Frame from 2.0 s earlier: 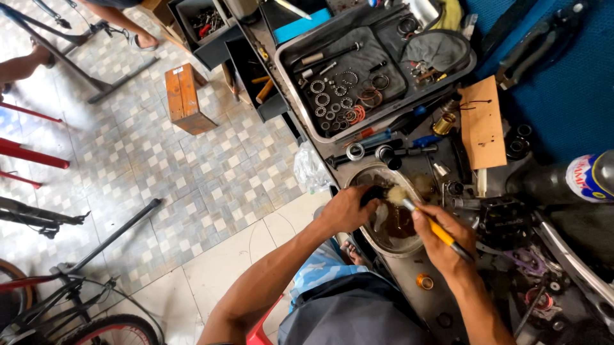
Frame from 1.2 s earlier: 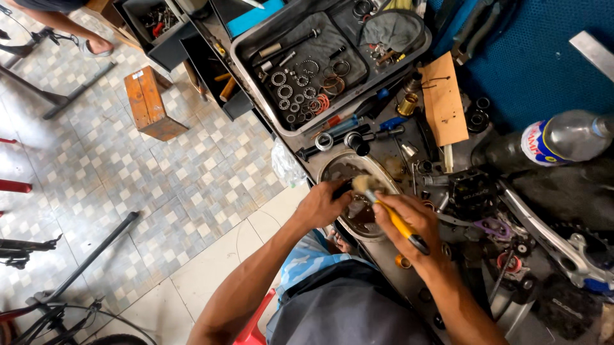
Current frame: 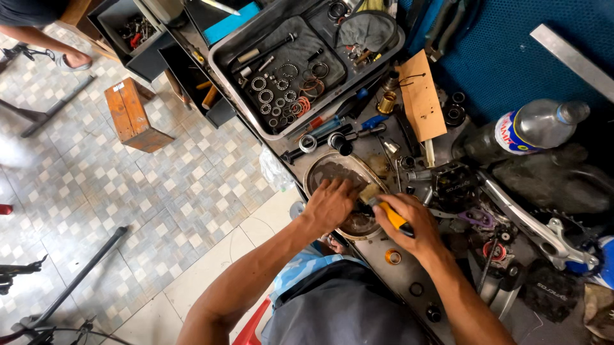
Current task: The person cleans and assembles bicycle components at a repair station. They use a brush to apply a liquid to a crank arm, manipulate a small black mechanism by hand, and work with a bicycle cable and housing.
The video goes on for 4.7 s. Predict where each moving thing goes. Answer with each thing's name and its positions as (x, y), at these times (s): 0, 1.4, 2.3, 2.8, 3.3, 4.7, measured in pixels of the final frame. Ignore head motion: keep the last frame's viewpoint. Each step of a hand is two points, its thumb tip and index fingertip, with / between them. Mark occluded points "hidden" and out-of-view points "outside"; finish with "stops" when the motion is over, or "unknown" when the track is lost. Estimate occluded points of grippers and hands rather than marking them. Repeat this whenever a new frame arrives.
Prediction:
yellow-handled paintbrush: (386, 209) (393, 199) (397, 203) (378, 207) (380, 206) (390, 206)
small black bicycle linkage part: (357, 204) (332, 187) (334, 199) (340, 206) (339, 202) (322, 176)
left hand: (343, 204)/(359, 185) (338, 193)/(332, 199) (344, 213)/(339, 202) (345, 216)/(331, 208) (345, 213)/(330, 203) (316, 173)/(316, 161)
right hand: (376, 208)/(379, 194) (377, 190)/(376, 182) (382, 198)/(384, 198) (363, 204)/(367, 198) (363, 202)/(367, 197) (381, 197)/(378, 194)

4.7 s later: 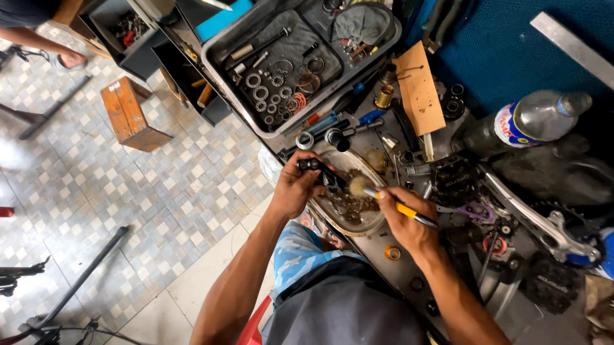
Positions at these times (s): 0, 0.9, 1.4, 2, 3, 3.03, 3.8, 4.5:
yellow-handled paintbrush: (393, 203) (381, 207) (373, 210) (382, 217) (368, 205) (365, 204) (364, 209) (373, 209)
small black bicycle linkage part: (323, 173) (323, 175) (332, 176) (317, 167) (311, 157) (311, 156) (312, 160) (317, 169)
left hand: (318, 170)/(318, 159) (317, 163)/(318, 146) (347, 165)/(332, 153) (317, 159)/(313, 140) (329, 161)/(315, 146) (328, 161)/(314, 146) (323, 157)/(306, 154) (322, 159)/(311, 159)
right hand: (385, 194)/(381, 191) (371, 202)/(374, 195) (364, 211)/(372, 196) (371, 222)/(375, 203) (354, 196)/(357, 191) (356, 195)/(359, 190) (351, 211)/(352, 195) (360, 208)/(359, 189)

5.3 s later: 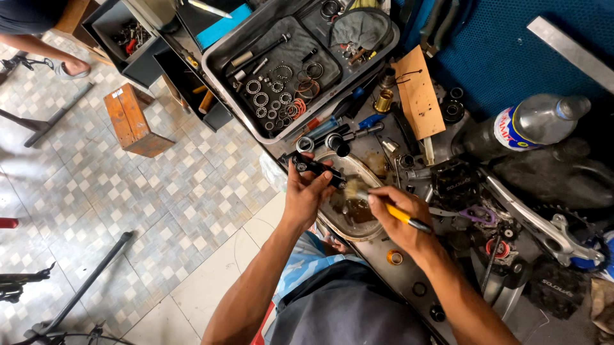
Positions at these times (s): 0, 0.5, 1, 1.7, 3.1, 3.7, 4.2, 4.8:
yellow-handled paintbrush: (388, 207) (374, 203) (373, 205) (381, 207) (372, 208) (382, 206) (385, 200) (379, 214)
right hand: (371, 201)/(373, 194) (364, 195)/(367, 193) (362, 195)/(366, 196) (368, 204)/(370, 191) (359, 204)/(361, 194) (364, 198)/(367, 197) (368, 191)/(371, 193) (363, 211)/(362, 202)

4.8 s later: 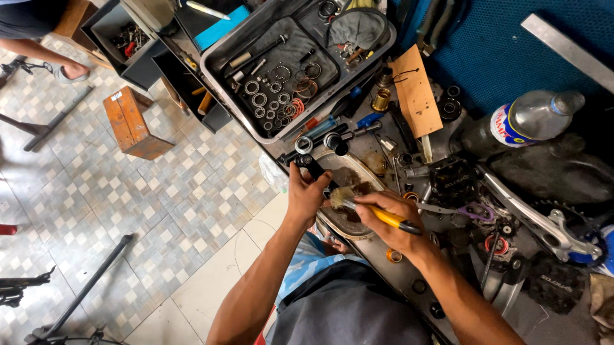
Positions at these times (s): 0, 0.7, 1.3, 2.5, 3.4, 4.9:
yellow-handled paintbrush: (376, 213) (384, 216) (391, 206) (380, 209) (367, 213) (383, 209)
small black bicycle linkage part: (315, 172) (322, 183) (328, 169) (314, 167) stops
left hand: (329, 174)/(313, 163) (329, 180)/(319, 166) (326, 175)/(325, 171) (331, 174)/(317, 165) (334, 176)/(318, 172) (327, 176)/(314, 162)
right hand: (360, 211)/(359, 202) (369, 213)/(370, 198) (377, 203)/(379, 193) (368, 199)/(369, 199) (354, 209)/(359, 201) (369, 204)/(368, 191)

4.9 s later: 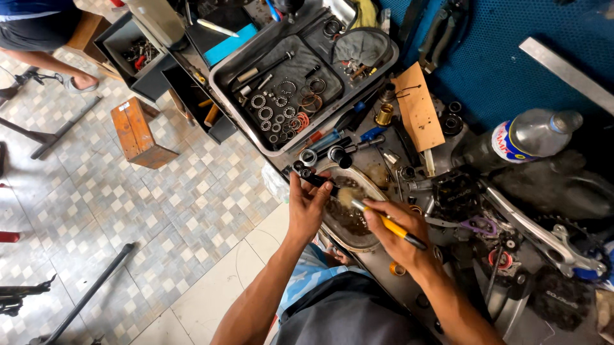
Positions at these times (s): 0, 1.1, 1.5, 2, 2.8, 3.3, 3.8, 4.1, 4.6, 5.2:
yellow-handled paintbrush: (382, 219) (386, 211) (378, 222) (375, 224) (372, 229) (363, 227) (366, 224) (367, 222) (391, 216) (386, 226)
small black bicycle linkage part: (314, 178) (316, 180) (315, 179) (323, 184) (325, 189) (319, 183) (317, 179) (318, 178) (330, 185) (334, 192)
left hand: (327, 184)/(314, 170) (331, 187)/(315, 174) (319, 177)/(310, 169) (336, 185)/(319, 177) (335, 186)/(323, 186) (328, 176)/(315, 180) (333, 178)/(315, 179) (335, 180)/(317, 181) (335, 186)/(325, 172) (335, 185)/(334, 188)
right hand: (368, 213)/(368, 201) (373, 202)/(374, 201) (365, 225)/(364, 205) (363, 223)/(363, 209) (359, 227)/(362, 210) (350, 215)/(352, 206) (356, 218)/(359, 210) (358, 216)/(361, 209) (379, 208)/(380, 206) (374, 224)/(378, 218)

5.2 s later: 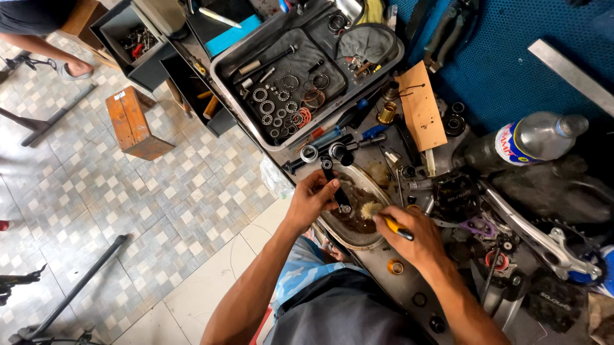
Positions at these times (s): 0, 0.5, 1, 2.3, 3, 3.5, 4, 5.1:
yellow-handled paintbrush: (389, 222) (388, 207) (390, 222) (389, 290) hidden hidden hidden hidden
left hand: (337, 181)/(336, 183) (345, 190)/(332, 169) (351, 198)/(349, 169) (397, 257)/(402, 222) outside outside outside outside
right hand: (376, 220)/(379, 214) (374, 196)/(376, 188) (377, 221)/(383, 207) (432, 223)/(432, 210) unknown

